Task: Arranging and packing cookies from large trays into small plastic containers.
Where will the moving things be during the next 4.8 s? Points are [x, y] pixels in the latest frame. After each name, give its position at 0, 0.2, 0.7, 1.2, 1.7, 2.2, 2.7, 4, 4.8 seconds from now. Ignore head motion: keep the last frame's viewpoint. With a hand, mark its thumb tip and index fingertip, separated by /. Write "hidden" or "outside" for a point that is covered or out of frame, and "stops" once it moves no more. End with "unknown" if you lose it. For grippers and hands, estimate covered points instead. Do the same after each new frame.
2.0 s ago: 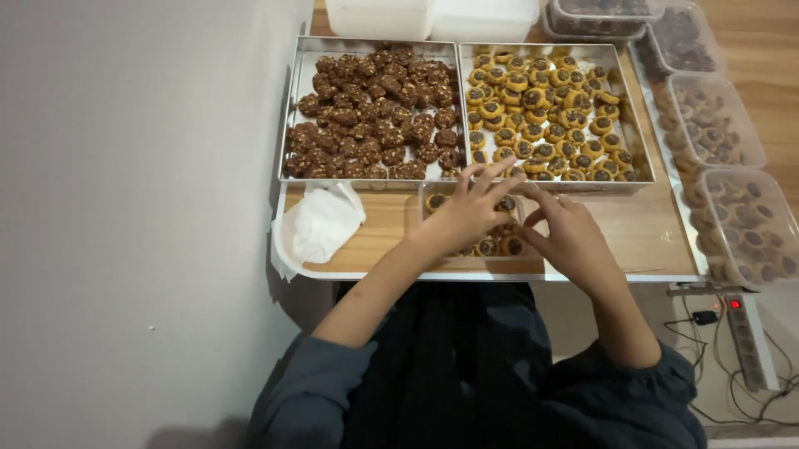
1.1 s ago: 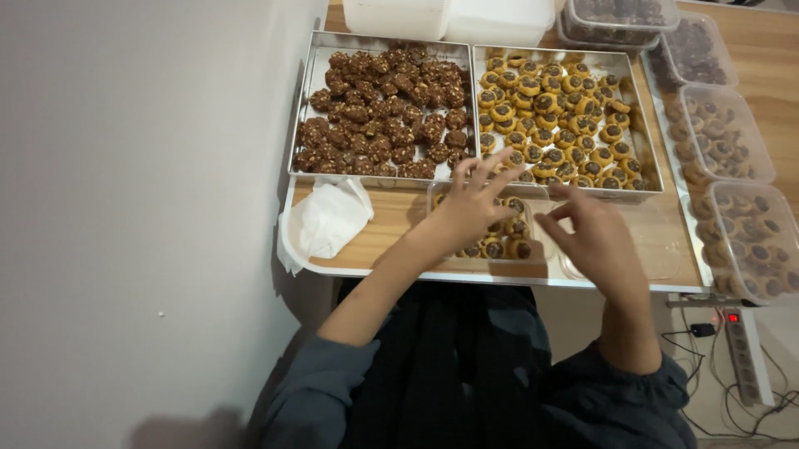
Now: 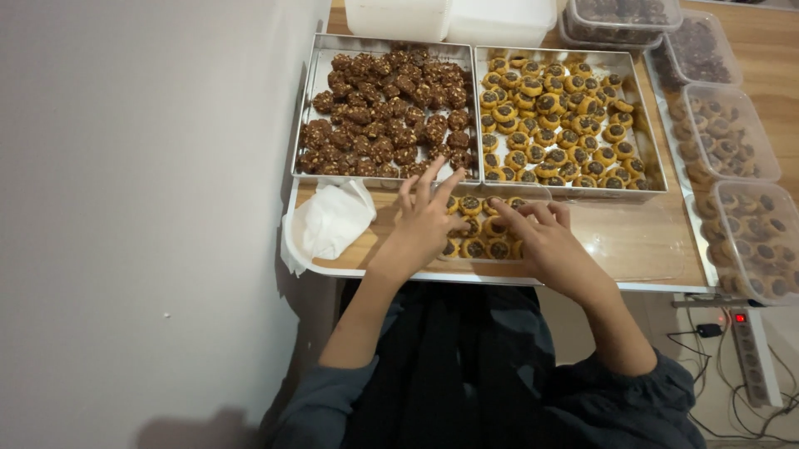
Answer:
left hand: [461, 223]/[461, 230] [460, 220]/[462, 230] [470, 230]/[470, 241] [458, 219]/[455, 226] [461, 216]/[452, 224] [458, 216]/[457, 226] [461, 220]/[456, 231] [442, 212]/[437, 217] [463, 222]/[467, 230]
right hand: [533, 238]/[493, 197] [532, 239]/[494, 199] [556, 240]/[516, 203] [539, 235]/[502, 204] [517, 237]/[478, 207] [513, 242]/[474, 211] [511, 236]/[476, 211] [534, 231]/[501, 200] [561, 230]/[529, 194]

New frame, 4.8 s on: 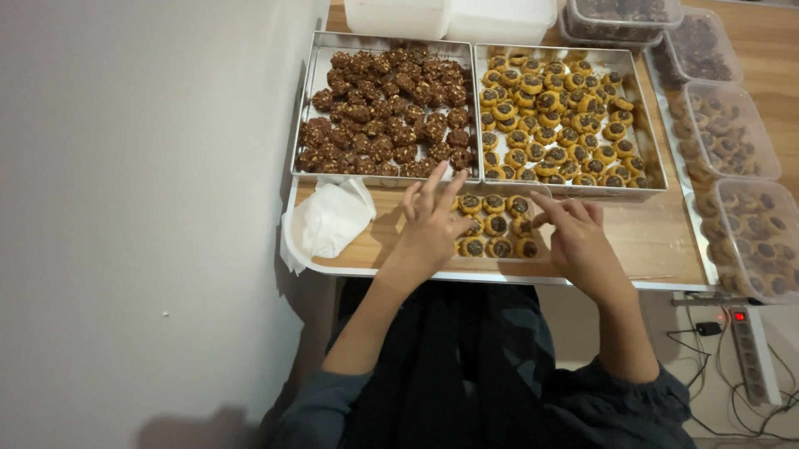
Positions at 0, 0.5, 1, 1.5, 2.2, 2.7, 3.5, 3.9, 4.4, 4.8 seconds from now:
yellow cookie with chocolate center: [531, 84] [531, 84] [531, 84] [531, 84] [531, 84] [531, 84] [531, 84] [531, 84] [517, 49] [484, 103]
yellow cookie with chocolate center: [473, 226] hidden hidden hidden [465, 184] stops
left hand: [464, 221]/[468, 229] [475, 227]/[480, 233] [480, 229]/[482, 233] [476, 228]/[482, 233] [366, 151]/[399, 137] [363, 117]/[362, 98] [406, 103]/[406, 83] [406, 102]/[414, 91] [411, 107]/[424, 95] [420, 124]/[433, 111]
right hand: [563, 230]/[530, 193] [568, 235]/[534, 198] [553, 231]/[533, 194] [554, 229]/[530, 193] [575, 164]/[579, 125] [610, 148]/[627, 113] [589, 108]/[599, 80] [522, 103]/[526, 73] [524, 104]/[520, 68] [495, 165]/[494, 132]

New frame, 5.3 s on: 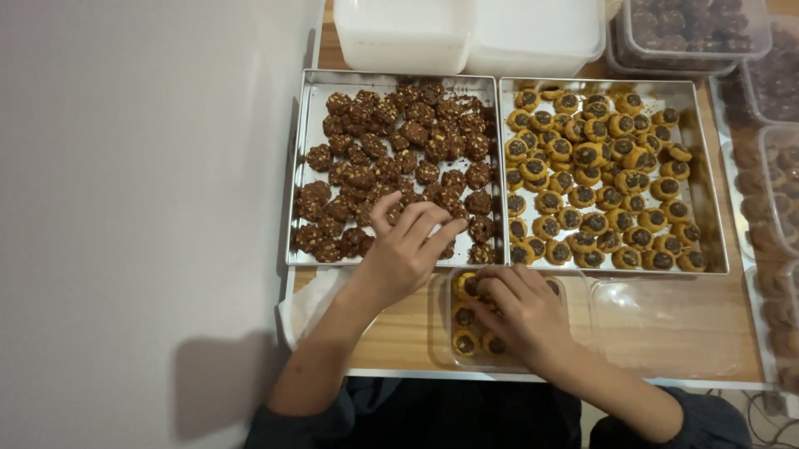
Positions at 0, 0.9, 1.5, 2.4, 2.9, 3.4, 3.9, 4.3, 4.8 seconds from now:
yellow cookie with chocolate center: [588, 156] [588, 156] [588, 156] [506, 275] [494, 284] [498, 282] [499, 300] stops
yellow cookie with chocolate center: [534, 168] [534, 168] [534, 168] [534, 168] [534, 168] [534, 168] [534, 168] [547, 172] [566, 280]
left hand: [442, 236]/[461, 220] [440, 235]/[460, 236] [444, 242]/[464, 227] [431, 243]/[467, 223] [432, 244]/[469, 226] [444, 231]/[468, 223] [445, 230]/[475, 227] [470, 253]/[508, 245] [468, 254]/[481, 271]
right hand: [472, 299]/[480, 287] [501, 267]/[507, 263] [610, 177]/[624, 147] [509, 289]/[518, 264] [493, 298]/[509, 285] [492, 296]/[510, 285] [554, 192]/[574, 165] [528, 166]/[557, 155] [534, 243]/[566, 227]

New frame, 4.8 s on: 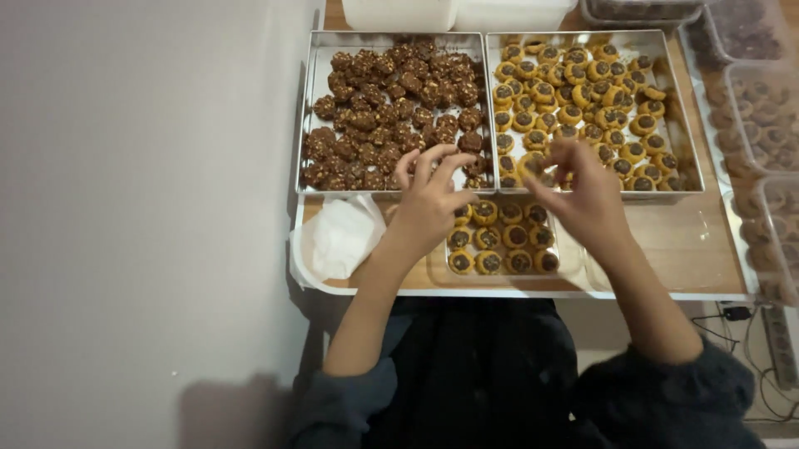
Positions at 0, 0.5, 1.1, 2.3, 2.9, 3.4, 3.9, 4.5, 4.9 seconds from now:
yellow cookie with chocolate center: [533, 166] [521, 222] [518, 215] [511, 210] stops
yellow cookie with chocolate center: hidden hidden hidden hidden [587, 68] [596, 63] [581, 65] [567, 171] [540, 214]
left hand: [458, 180]/[471, 198] [478, 218]/[474, 205] [485, 220]/[476, 207] [425, 178]/[438, 169] [428, 182]/[439, 173] [431, 185]/[438, 177] stops
right hand: [517, 177]/[543, 160] [520, 239]/[537, 202] [517, 230]/[533, 199] [582, 57]/[595, 41] [572, 75]/[584, 62] [590, 70]/[595, 52] [565, 68]/[577, 61] [551, 189]/[577, 150] [531, 233]/[551, 192]

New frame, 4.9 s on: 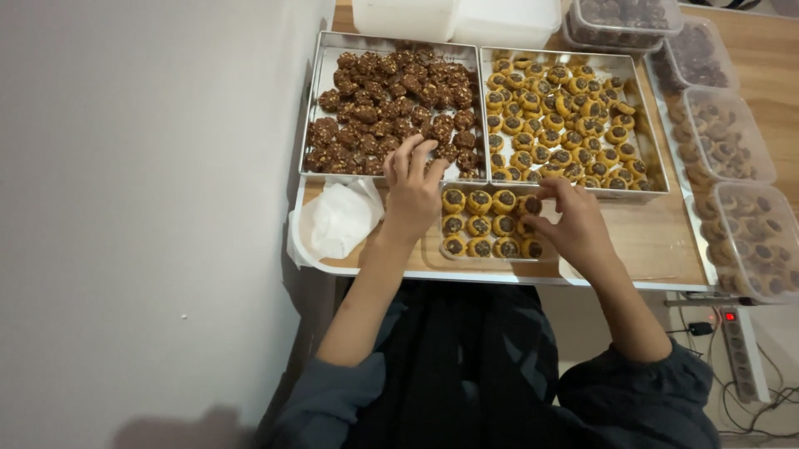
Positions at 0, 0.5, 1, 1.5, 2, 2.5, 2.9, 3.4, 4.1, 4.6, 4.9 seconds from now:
left hand: [440, 164]/[445, 167] [439, 165]/[447, 171] [439, 168]/[447, 171] [486, 222]/[490, 201] [486, 222]/[499, 205] [485, 221]/[491, 197] [483, 204]/[478, 192] [487, 215]/[488, 197] [485, 211]/[481, 195] [470, 193]/[467, 189] [460, 184]/[455, 194]
right hand: [523, 222]/[540, 185] [518, 213]/[535, 182] [520, 213]/[536, 198] [567, 214]/[543, 197] [543, 224]/[510, 206] [547, 224]/[523, 205] [550, 226]/[526, 207] [553, 228]/[523, 203] [546, 222]/[535, 201] [542, 216]/[515, 201] [513, 223]/[485, 208]

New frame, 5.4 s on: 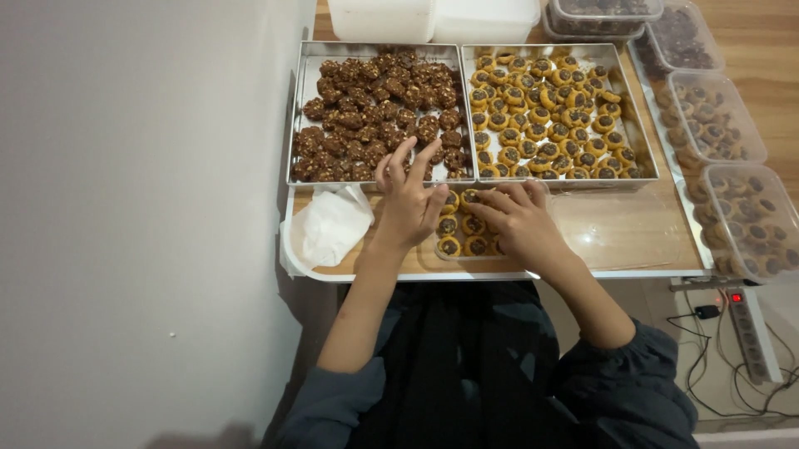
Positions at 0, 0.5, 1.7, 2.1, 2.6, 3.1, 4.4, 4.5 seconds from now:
yellow cookie with chocolate center: [579, 97] [579, 97] [579, 97] [579, 107] [483, 210] [457, 224] [450, 221] [450, 221]
left hand: [450, 184]/[438, 199] [463, 197]/[458, 195] [464, 192]/[451, 182] [465, 189]/[451, 183] [454, 178]/[445, 179] [454, 177]/[445, 178] [443, 172]/[445, 174] [435, 177]/[445, 174]
right hand: [497, 217]/[470, 208] [511, 219]/[491, 204] [566, 118]/[593, 105] [570, 114]/[587, 108] [486, 220]/[479, 191] [453, 237]/[454, 214] [536, 188]/[548, 175] [579, 169]/[586, 160]

